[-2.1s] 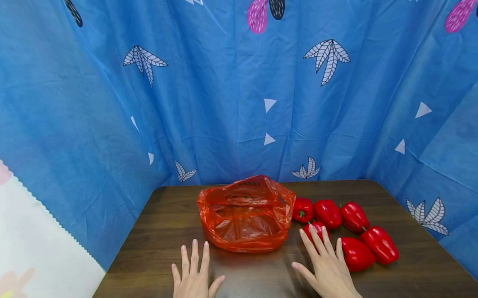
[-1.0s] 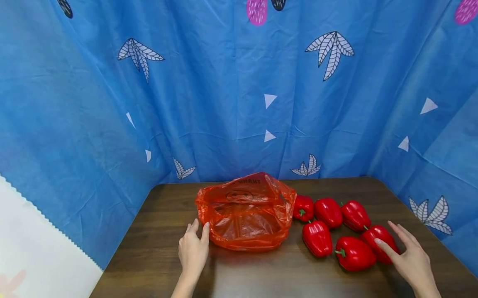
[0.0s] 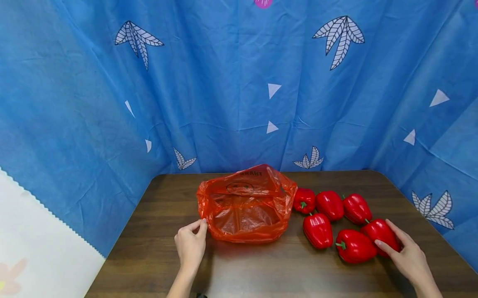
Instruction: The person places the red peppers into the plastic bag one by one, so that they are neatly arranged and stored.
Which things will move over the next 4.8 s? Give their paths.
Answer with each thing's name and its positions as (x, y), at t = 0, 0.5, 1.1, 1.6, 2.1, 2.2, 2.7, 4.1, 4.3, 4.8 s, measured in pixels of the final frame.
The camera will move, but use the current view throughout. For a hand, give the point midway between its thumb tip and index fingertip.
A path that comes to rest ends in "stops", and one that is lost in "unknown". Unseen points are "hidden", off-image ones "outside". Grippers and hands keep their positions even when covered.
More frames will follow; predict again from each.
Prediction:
red bell pepper: (382, 236) (382, 236) (386, 224) (334, 186) (257, 188) (248, 191) (225, 202) (217, 204) stops
right hand: (386, 229) (387, 230) (393, 217) (341, 182) (261, 183) (250, 185) (225, 196) (305, 204) (339, 208) (365, 230)

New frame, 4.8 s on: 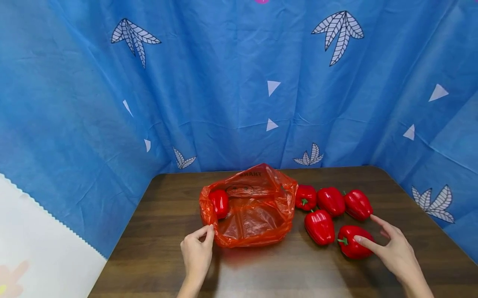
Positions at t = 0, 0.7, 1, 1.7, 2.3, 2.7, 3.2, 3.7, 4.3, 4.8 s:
red bell pepper: (356, 241) (357, 241) (357, 240) (363, 229) (306, 187) (259, 186) (240, 199) stops
right hand: (367, 226) (360, 236) (360, 236) (369, 225) (308, 186) (260, 188) (240, 201) (236, 203) (237, 200) (277, 200)

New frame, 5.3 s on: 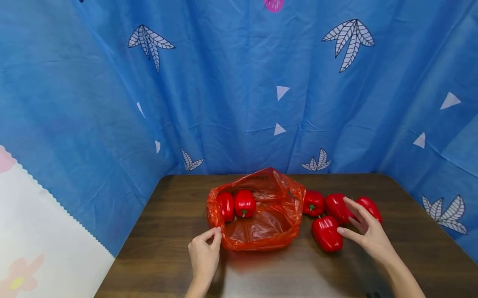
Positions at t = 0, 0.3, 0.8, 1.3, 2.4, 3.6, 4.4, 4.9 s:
red bell pepper: (327, 233) (327, 233) (327, 233) (327, 233) (335, 223) (262, 186) (265, 197) (265, 200)
right hand: (342, 214) (344, 222) (335, 229) (332, 233) (343, 222) (265, 186) (268, 197) (269, 195)

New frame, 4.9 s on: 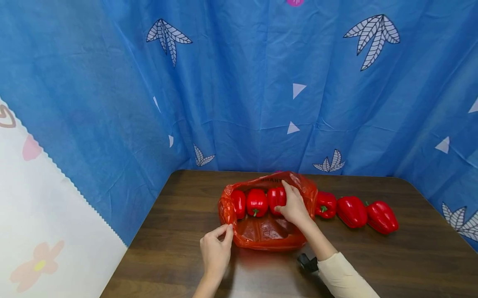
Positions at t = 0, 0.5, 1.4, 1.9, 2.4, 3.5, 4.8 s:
red bell pepper: (382, 217) (382, 217) (381, 217) (380, 216) (383, 203) (262, 205) (249, 226)
right hand: (281, 194) (348, 193) (387, 213) (388, 214) (396, 202) (264, 206) (250, 223)

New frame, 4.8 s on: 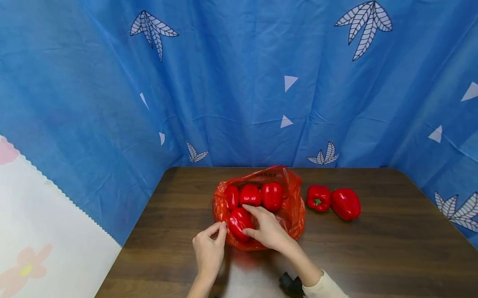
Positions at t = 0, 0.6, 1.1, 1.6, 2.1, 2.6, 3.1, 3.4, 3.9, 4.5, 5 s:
red bell pepper: (346, 204) (346, 204) (346, 204) (347, 203) (347, 203) (352, 195) (320, 177) (274, 192) (264, 209) (264, 219) (266, 220)
right hand: (242, 220) (328, 185) (356, 196) (351, 200) (351, 201) (359, 192) (326, 176) (276, 191) (263, 208) (266, 219) (266, 217)

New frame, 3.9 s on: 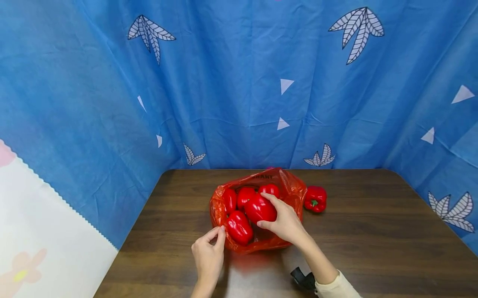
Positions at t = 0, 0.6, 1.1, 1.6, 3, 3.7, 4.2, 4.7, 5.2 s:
red bell pepper: (261, 210) (262, 220) (263, 221) stops
red bell pepper: (315, 199) (315, 199) (315, 199) (315, 199) (316, 200) (321, 191) (328, 170) (279, 183) (268, 196)
right hand: (260, 209) (263, 220) (263, 218) (307, 181) (321, 195) (328, 186) (337, 170) (284, 184) (270, 196)

